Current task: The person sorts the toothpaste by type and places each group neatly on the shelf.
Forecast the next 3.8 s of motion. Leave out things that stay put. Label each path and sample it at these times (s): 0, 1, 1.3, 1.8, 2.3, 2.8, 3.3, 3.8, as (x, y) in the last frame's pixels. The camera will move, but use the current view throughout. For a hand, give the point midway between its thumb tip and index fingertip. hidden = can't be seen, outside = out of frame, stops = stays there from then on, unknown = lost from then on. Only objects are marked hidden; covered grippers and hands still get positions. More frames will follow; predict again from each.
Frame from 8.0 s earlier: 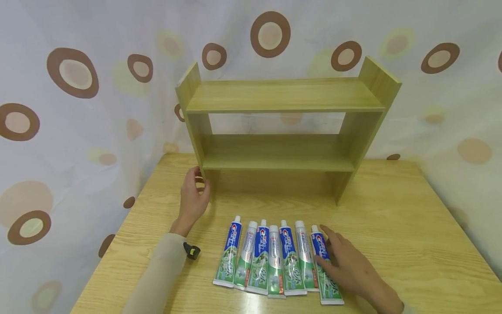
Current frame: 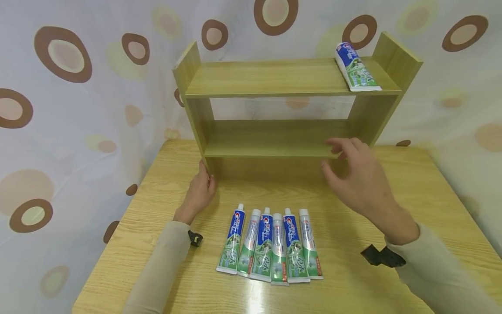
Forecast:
right hand: (326, 155) (315, 192) (315, 196) (313, 203) (310, 211) (308, 218) (306, 223) (304, 225)

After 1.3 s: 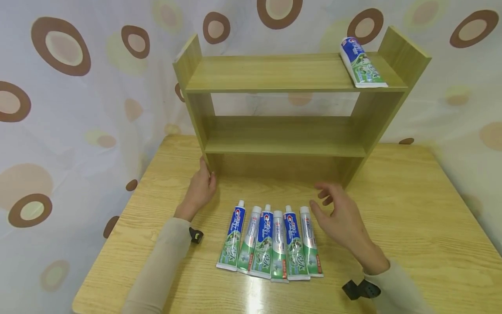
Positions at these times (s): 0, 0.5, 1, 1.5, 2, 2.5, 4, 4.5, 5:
silver and green toothpaste tube: (310, 242) (310, 242) (310, 242) (310, 242) (310, 242) (310, 241) (319, 217) (319, 212) (319, 202)
right hand: (316, 194) (314, 201) (311, 209) (309, 216) (307, 221) (305, 223) (313, 197) (315, 190) (316, 182)

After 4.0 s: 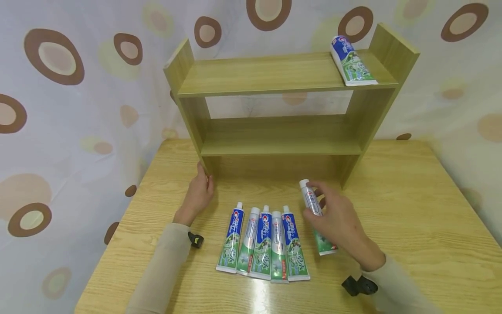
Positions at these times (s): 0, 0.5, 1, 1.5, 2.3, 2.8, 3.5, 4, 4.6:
silver and green toothpaste tube: (316, 216) (316, 211) (315, 201) (319, 191) (332, 169) (332, 154) (329, 140) (326, 136) (324, 134)
right hand: (310, 196) (312, 189) (312, 182) (315, 171) (329, 150) (329, 137) (325, 122) stops

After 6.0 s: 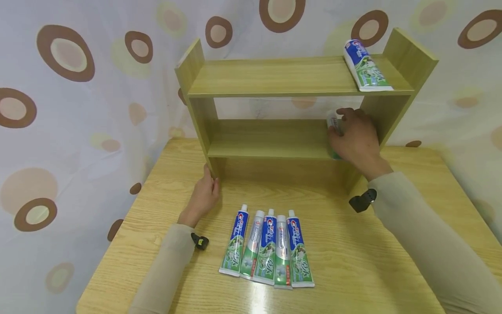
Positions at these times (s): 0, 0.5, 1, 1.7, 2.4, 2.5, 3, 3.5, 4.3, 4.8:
right hand: (338, 121) (336, 130) (335, 143) (331, 161) (323, 178) (321, 182) (311, 191) (304, 201) (297, 214) (294, 220)

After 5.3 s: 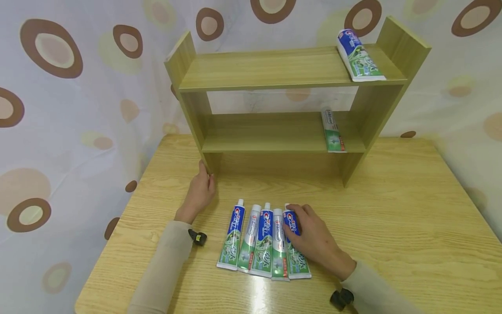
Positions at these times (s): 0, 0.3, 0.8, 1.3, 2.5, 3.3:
blue and green Crest toothpaste tube: (295, 242) (296, 242) (298, 237) (300, 224) (308, 179) (319, 140)
right hand: (289, 214) (290, 215) (293, 209) (295, 198) (305, 155) (317, 111)

